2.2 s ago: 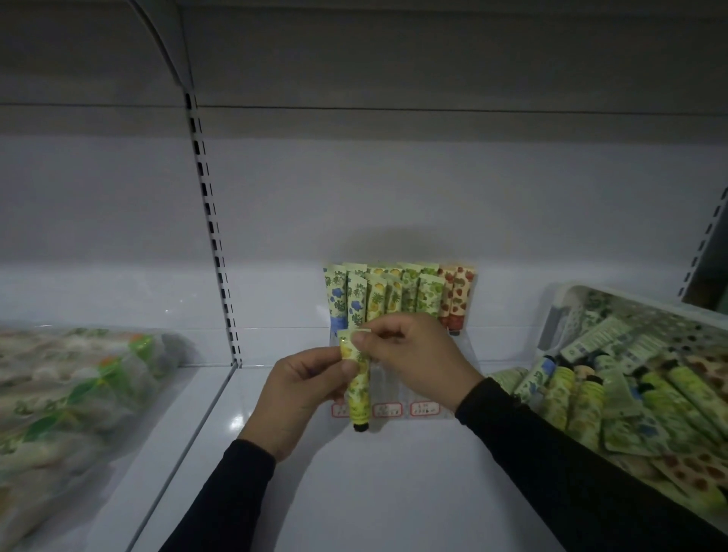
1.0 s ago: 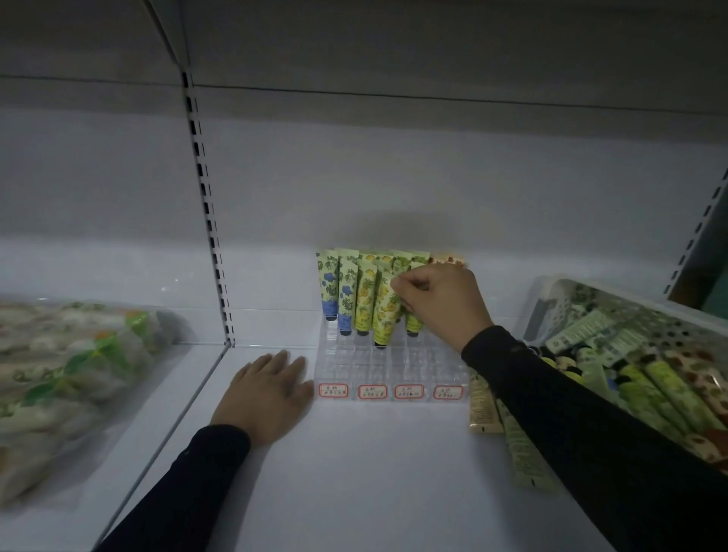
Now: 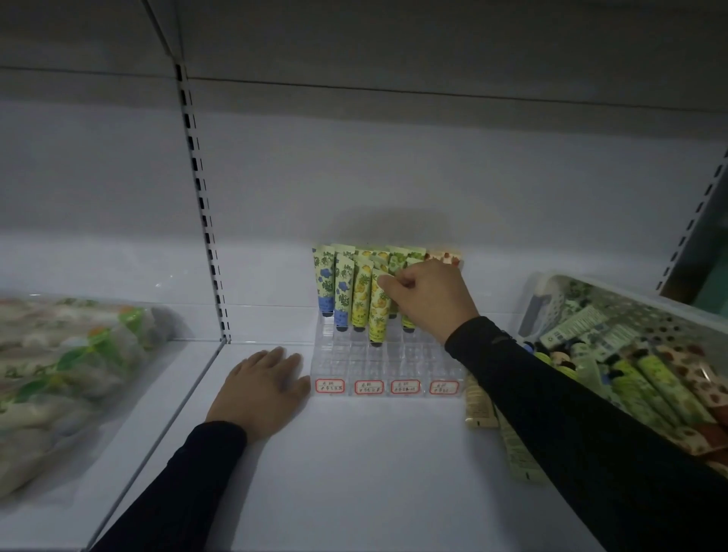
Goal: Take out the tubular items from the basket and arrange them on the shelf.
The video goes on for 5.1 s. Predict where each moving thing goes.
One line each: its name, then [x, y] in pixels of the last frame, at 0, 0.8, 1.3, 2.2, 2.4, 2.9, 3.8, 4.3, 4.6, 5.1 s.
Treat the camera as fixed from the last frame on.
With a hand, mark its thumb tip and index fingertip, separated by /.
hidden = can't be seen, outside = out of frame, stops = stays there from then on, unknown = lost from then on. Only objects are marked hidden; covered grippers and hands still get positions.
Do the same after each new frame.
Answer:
red and beige patterned tube: hidden hidden hidden hidden hidden [553, 444] [539, 391] [621, 365] [564, 383] [548, 349]
yellow floral hand cream tube: hidden hidden [597, 469] [522, 443] [519, 442] [525, 428] [518, 412] [454, 404] [426, 389] [309, 326]
green leaf-patterned hand cream tube: [519, 450] [519, 450] [545, 448] [466, 446] [462, 447] [437, 423] [473, 411] [423, 417] [398, 404] [289, 342]
left hand: [306, 377]/[287, 383] [382, 367]/[372, 340] [563, 465]/[523, 435] [473, 481]/[462, 428] [471, 471]/[459, 433] [453, 431]/[449, 414] [522, 414]/[498, 390] [468, 430]/[456, 402] [437, 412]/[428, 380] [323, 338]/[308, 329]
right hand: [382, 272]/[404, 302] [522, 344]/[515, 332] [593, 479]/[568, 413] [521, 451]/[495, 402] [519, 450]/[495, 400] [508, 429]/[489, 394] [493, 370]/[475, 368] [547, 341]/[555, 336] [540, 349]/[505, 346] [510, 322]/[500, 329]

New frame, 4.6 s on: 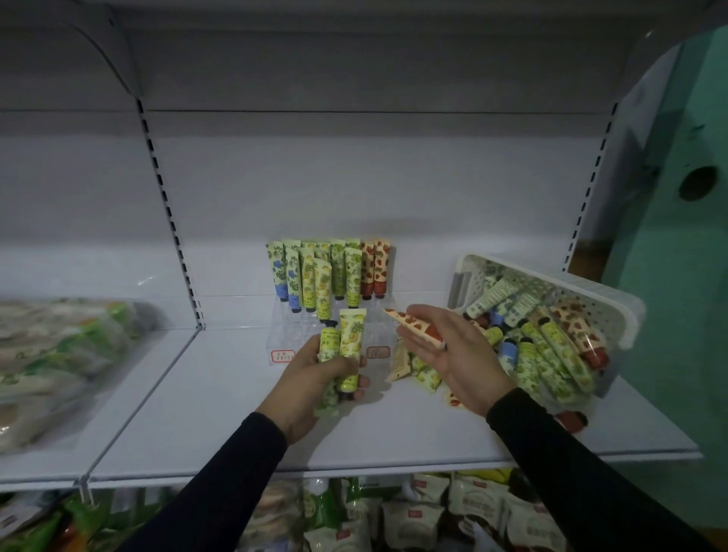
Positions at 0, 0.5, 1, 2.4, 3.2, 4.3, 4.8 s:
red and beige patterned tube: [415, 327] [413, 305] [372, 261] [351, 269] stops
yellow floral hand cream tube: [350, 349] [259, 306] [244, 304] [246, 305] [243, 304] [342, 309] [334, 280]
green leaf-patterned hand cream tube: [329, 362] [244, 320] [232, 316] [233, 317] [229, 315] [292, 325] [240, 321]
left hand: [357, 366]/[353, 343] [272, 316]/[259, 309] [253, 311]/[243, 306] [255, 313]/[243, 306] [253, 312]/[241, 304] [316, 323]/[316, 326] [256, 314]/[258, 319]
right hand: [434, 311]/[411, 312] [419, 293]/[412, 300] [387, 260]/[391, 270] [372, 247]/[376, 265] [381, 243]/[386, 277] [365, 286]/[358, 290] [351, 255]/[349, 263]

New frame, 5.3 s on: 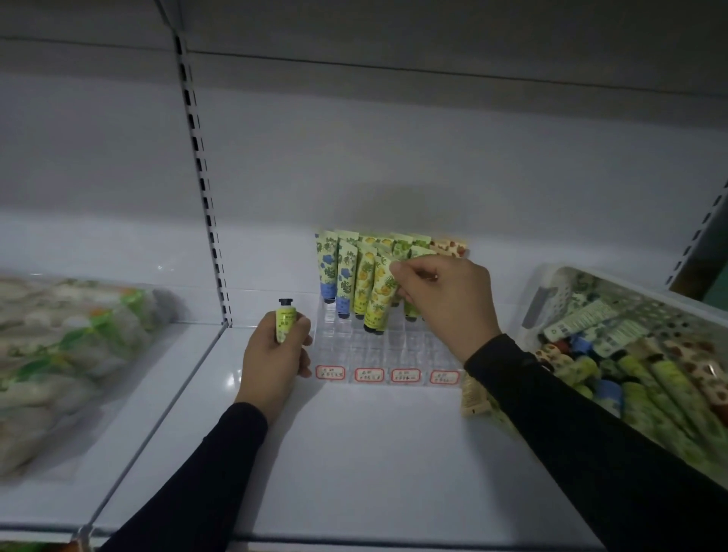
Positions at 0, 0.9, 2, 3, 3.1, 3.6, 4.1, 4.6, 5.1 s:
yellow floral hand cream tube: [382, 294] [365, 295] stops
green leaf-patterned hand cream tube: [286, 329] [287, 329] [285, 327] [388, 340] [388, 341] [431, 289] [405, 283] stops
left hand: [303, 320]/[305, 326] [303, 320]/[306, 325] [298, 320]/[304, 323] [374, 364]/[373, 361] [378, 369]/[376, 366] [334, 383]/[312, 376] [333, 384]/[317, 363] [335, 384]/[317, 363] [334, 381]/[317, 353]
right hand: [397, 260]/[393, 273] [371, 259]/[379, 280] [372, 245]/[380, 258] [412, 323]/[404, 331] [410, 323]/[401, 327] [451, 258]/[448, 263] [416, 251]/[412, 264] [410, 250]/[412, 271] [406, 250]/[415, 274]

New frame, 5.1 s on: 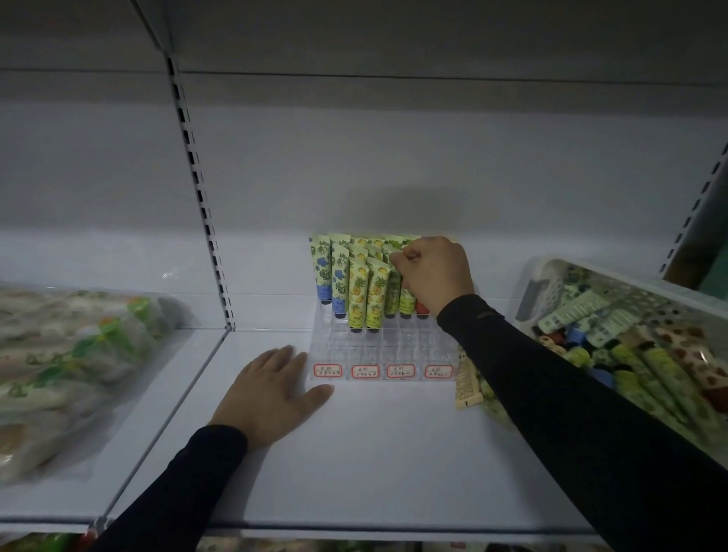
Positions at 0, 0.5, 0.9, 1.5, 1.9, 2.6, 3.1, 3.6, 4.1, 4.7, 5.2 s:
yellow floral hand cream tube: hidden hidden hidden hidden [537, 373] [594, 321] [507, 320] [418, 293] [378, 304] [375, 308] [375, 309]
yellow floral hand cream tube: hidden hidden hidden [523, 363] [512, 344] [533, 344] [338, 322] [260, 340] [269, 342] stops
yellow-green hand cream tube: hidden hidden hidden hidden hidden hidden [365, 374] [292, 370] stops
left hand: [331, 378]/[316, 352] [328, 377]/[308, 366] [404, 394]/[378, 358] [514, 384]/[502, 371] [536, 399]/[517, 348] [534, 362]/[538, 331] [365, 323]/[368, 310] [287, 346]/[288, 340] [293, 348]/[294, 342] stops
right hand: [396, 250]/[406, 273] [438, 257]/[439, 273] [539, 357]/[532, 351] [576, 370]/[554, 346] [566, 373]/[538, 350] [597, 312]/[603, 278] [530, 281]/[514, 282] [431, 254]/[425, 262] [384, 271]/[385, 285] [381, 273]/[385, 291] [382, 274]/[385, 292]

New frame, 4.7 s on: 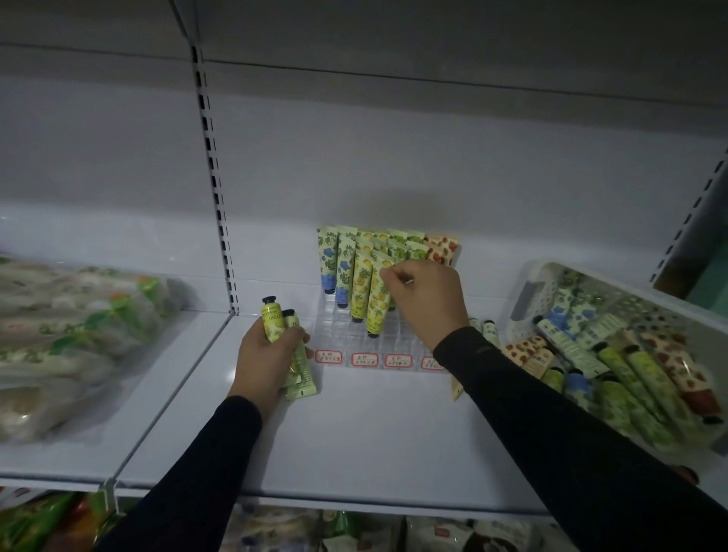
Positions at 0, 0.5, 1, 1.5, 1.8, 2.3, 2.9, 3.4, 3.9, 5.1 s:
yellow floral hand cream tube: [379, 298] [379, 299] [377, 300] [363, 321] [361, 407] [354, 416] [381, 377] [362, 292] [360, 300] [359, 300]
left hand: [297, 332]/[298, 328] [299, 333]/[300, 329] [300, 332]/[300, 330] [308, 332]/[306, 331] [310, 336]/[308, 334] stops
right hand: [386, 265]/[388, 283] [387, 267]/[388, 284] [380, 264]/[386, 284] [363, 298]/[379, 280] [351, 328]/[355, 323] [341, 442]/[348, 393] [398, 365]/[388, 341] [368, 266]/[374, 259] [366, 265]/[371, 276] [371, 273]/[385, 310]

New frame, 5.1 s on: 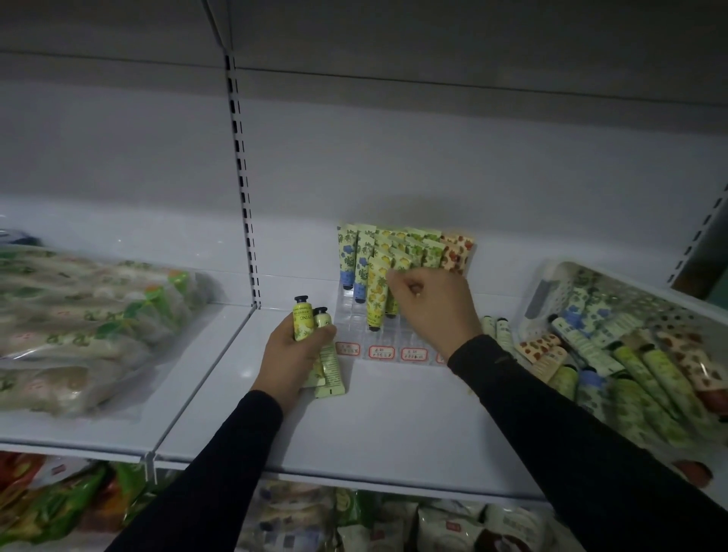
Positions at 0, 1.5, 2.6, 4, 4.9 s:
yellow floral hand cream tube: [305, 326] [400, 316] [398, 293] stops
yellow-green hand cream tube: [328, 355] [313, 360] [300, 349] stops
left hand: [332, 329]/[329, 323] [337, 326]/[340, 346] [312, 319]/[316, 335] stops
right hand: [390, 268]/[402, 304] [426, 293]/[418, 300] [404, 264]/[410, 287] [398, 264]/[410, 284] [389, 228]/[397, 239]

